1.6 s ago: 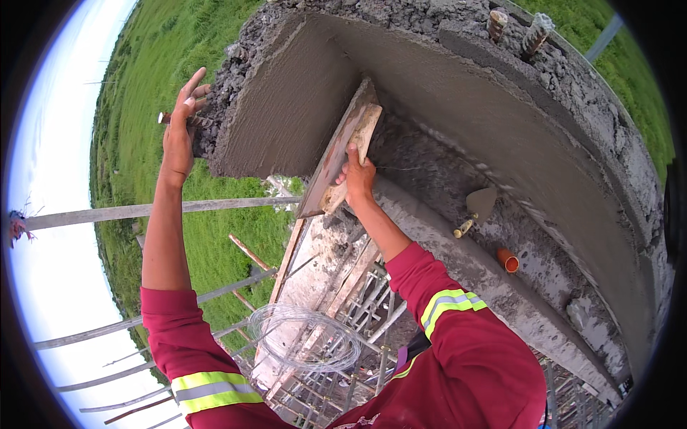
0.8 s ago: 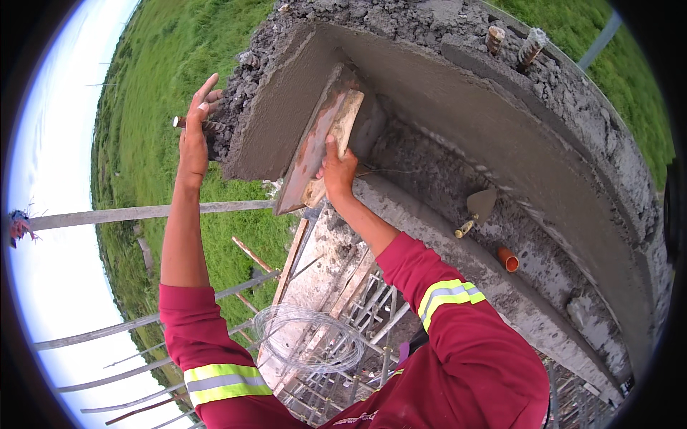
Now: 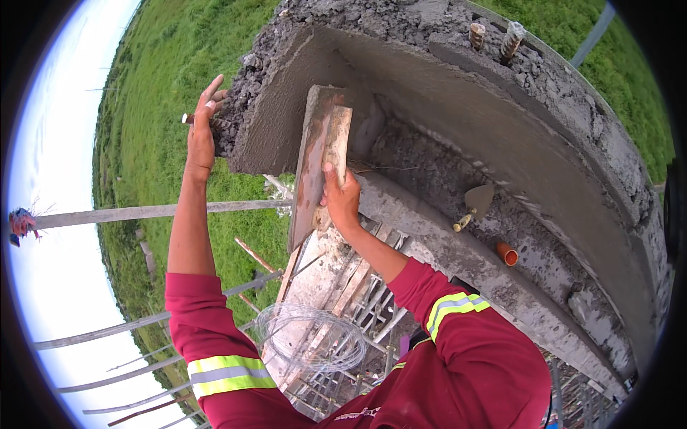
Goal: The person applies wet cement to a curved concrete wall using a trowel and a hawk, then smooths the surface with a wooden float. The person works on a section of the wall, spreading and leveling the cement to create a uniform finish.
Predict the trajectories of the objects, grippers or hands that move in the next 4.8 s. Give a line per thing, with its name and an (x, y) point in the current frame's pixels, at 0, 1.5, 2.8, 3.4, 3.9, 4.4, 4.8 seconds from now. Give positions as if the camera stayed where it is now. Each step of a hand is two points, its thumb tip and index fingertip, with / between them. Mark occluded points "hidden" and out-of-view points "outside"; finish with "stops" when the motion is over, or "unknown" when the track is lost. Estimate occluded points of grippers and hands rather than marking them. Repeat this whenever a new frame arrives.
wooden float: (321, 161) (261, 123) (272, 121) (313, 238) (368, 232) (389, 67) (388, 57)
left hand: (211, 101)/(220, 77) (207, 103)/(214, 84) (213, 103)/(220, 78) (246, 310)/(258, 285) (379, 242)/(383, 231) (388, 82)/(363, 73) (393, 73)/(364, 63)
right hand: (326, 164)/(323, 169) (268, 143)/(280, 124) (278, 128)/(277, 134) (329, 263)/(331, 242) (432, 298)/(421, 284) outside/(548, 33) outside/(536, 30)

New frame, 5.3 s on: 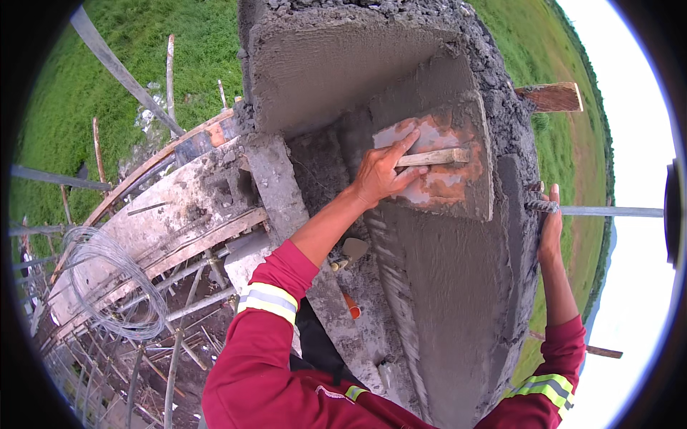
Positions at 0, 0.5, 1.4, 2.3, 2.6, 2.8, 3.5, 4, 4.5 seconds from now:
wooden float: (435, 158) (436, 104) (429, 109) (423, 111) (420, 110) (377, 130) (405, 115) (415, 152) (383, 174)
left hand: (423, 169)/(416, 131) (426, 117)/(412, 84) (421, 123)/(406, 89) (413, 125)/(403, 93) (410, 121)/(400, 93) (371, 148)/(358, 121) (396, 124)/(386, 98) (405, 164)/(397, 134) (346, 216)/(359, 172)
right hand: (557, 186)/(529, 195) (558, 186)/(528, 193) (561, 188)/(531, 195) (558, 188)/(528, 196) (558, 186)/(528, 198) (557, 187)/(526, 201) (556, 185)/(527, 198) (557, 183)/(529, 197) (551, 177)/(517, 180)

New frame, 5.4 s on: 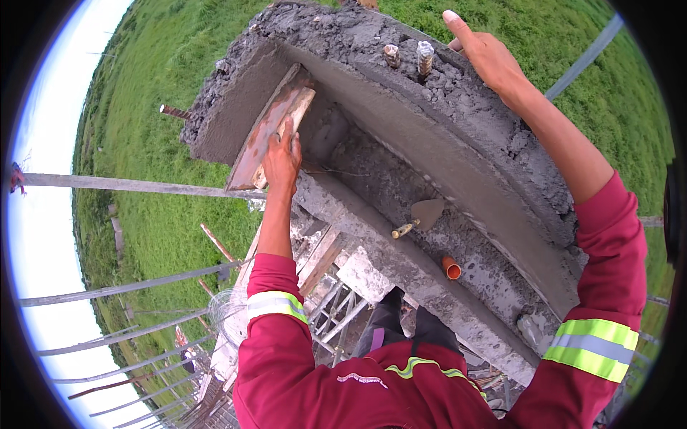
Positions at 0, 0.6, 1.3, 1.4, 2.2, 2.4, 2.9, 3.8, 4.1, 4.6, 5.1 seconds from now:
wooden float: (274, 129) (262, 138) (281, 142) (283, 144) (298, 129) (286, 121) (292, 124) (197, 235) (377, 275) (452, 297) (454, 280)
left hand: (297, 137)/(290, 118) (285, 150)/(278, 130) (303, 150)/(299, 134) (306, 149)/(303, 133) (323, 133)/(321, 130) (315, 129)/(313, 127) (317, 129)/(315, 129) (212, 232)/(203, 214) (379, 267)/(381, 257) (470, 302)/(465, 292) (472, 284)/(474, 277)
right hand: (448, 19)/(458, 47) (447, 19)/(455, 44) (449, 13)/(456, 54) (452, 12)/(455, 53) (446, 11)/(459, 47) (442, 9)/(456, 44) (441, 13)/(447, 33) (428, 4)/(447, 33) (404, 297)/(398, 274) (475, 284)/(461, 281) (471, 281)/(461, 278)

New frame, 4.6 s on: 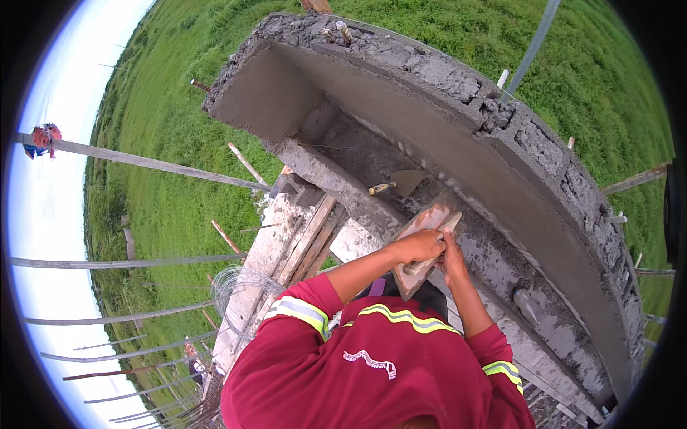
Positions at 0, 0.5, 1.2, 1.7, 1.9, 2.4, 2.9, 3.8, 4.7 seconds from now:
wooden float: (426, 245) (427, 233) (482, 308) (512, 334) (518, 349) (531, 350) (553, 345) (545, 318) hidden
pointed trowel with yellow handle: (400, 183) (400, 183) (432, 214) (523, 295) (549, 317) (544, 324) (548, 328) (567, 317) hidden
hoist rope with hook and yellow frayed knot: hidden hidden outside outside outside outside outside outside (470, 405)
left hand: (441, 244)/(439, 239) (429, 209)/(433, 206) (408, 211)/(403, 205) (504, 294)/(501, 291) (520, 330)/(525, 318) (541, 321)/(538, 319) (551, 326)/(548, 324) (564, 321)/(558, 325) (549, 371)/(572, 363)
right hand: (446, 228)/(437, 234) (446, 232)/(438, 233) (500, 309)/(497, 303) (521, 339)/(526, 341) (527, 350)/(533, 350) (539, 353)/(545, 348) (562, 343)/(563, 340) (520, 389)/(519, 385) (468, 384)/(459, 381)

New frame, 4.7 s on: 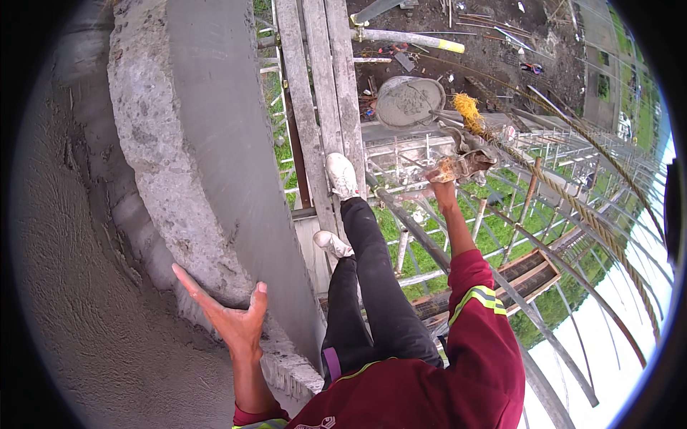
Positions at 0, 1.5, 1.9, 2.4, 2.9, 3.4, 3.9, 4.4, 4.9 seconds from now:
wooden float: hidden (215, 299) (215, 299) (217, 304) (229, 263) (229, 263) (229, 263) (228, 283) (192, 224)
pointed trowel with yellow handle: hidden hidden hidden hidden (245, 215) (242, 210) (209, 216) (200, 211) (177, 177)
bucket of wet cement: (409, 102) (365, 244) (400, 263) (410, 252) (391, 251) (393, 260) (389, 272) (384, 279) (408, 184)
hoist rope with hook and yellow frayed knot: (470, 145) (557, 274) (571, 321) (629, 355) stops
left hand: (257, 283)/(175, 266) (493, 275)/(486, 243) (469, 292)/(453, 259) (192, 283)/(180, 272) (261, 261)/(259, 261) (264, 253)/(261, 251) (229, 280)/(223, 272) (217, 298)/(204, 276) (172, 251)/(181, 229)
right hand: (430, 169)/(435, 161) (392, 257)/(403, 229) (420, 268)/(430, 274) (451, 243)/(463, 256) (443, 251)/(456, 262) (437, 260)/(450, 272) (412, 267)/(426, 275) (396, 270)/(414, 279) (436, 152)/(435, 165)

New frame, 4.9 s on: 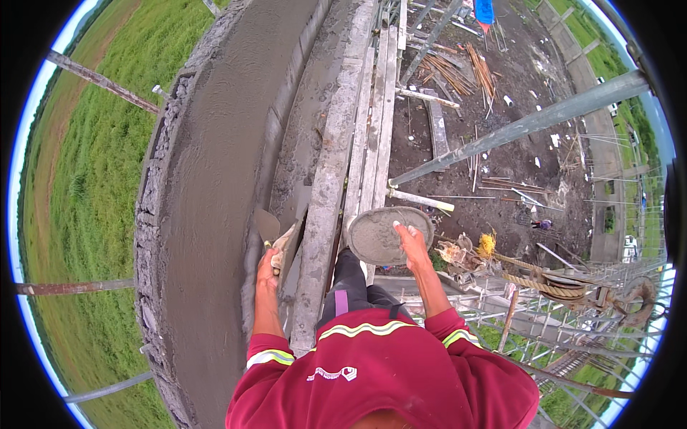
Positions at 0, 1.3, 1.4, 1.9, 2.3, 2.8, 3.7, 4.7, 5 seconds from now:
wooden float: (283, 249) (312, 133) (315, 124) (333, 72) (344, 49) (347, 2) stops
pointed trowel with yellow handle: (267, 230) (292, 136) (295, 129) (314, 65) (325, 49) outside stops
bucket of wet cement: (390, 235) (415, 81) (417, 73) (409, 27) (402, 20) (402, 6) outside outside outside
left hand: (276, 249)/(279, 246) (307, 106)/(310, 110) (309, 97)/(313, 101) (328, 41)/(326, 45) (340, 13)/(343, 18) outside (377, 3)/outside outside outside
right hand: (396, 223)/(398, 232) (424, 72)/(430, 81) (425, 64)/(431, 72) (421, 21)/(428, 27) (409, 15)/(413, 21) (408, 5)/(414, 9) outside outside outside

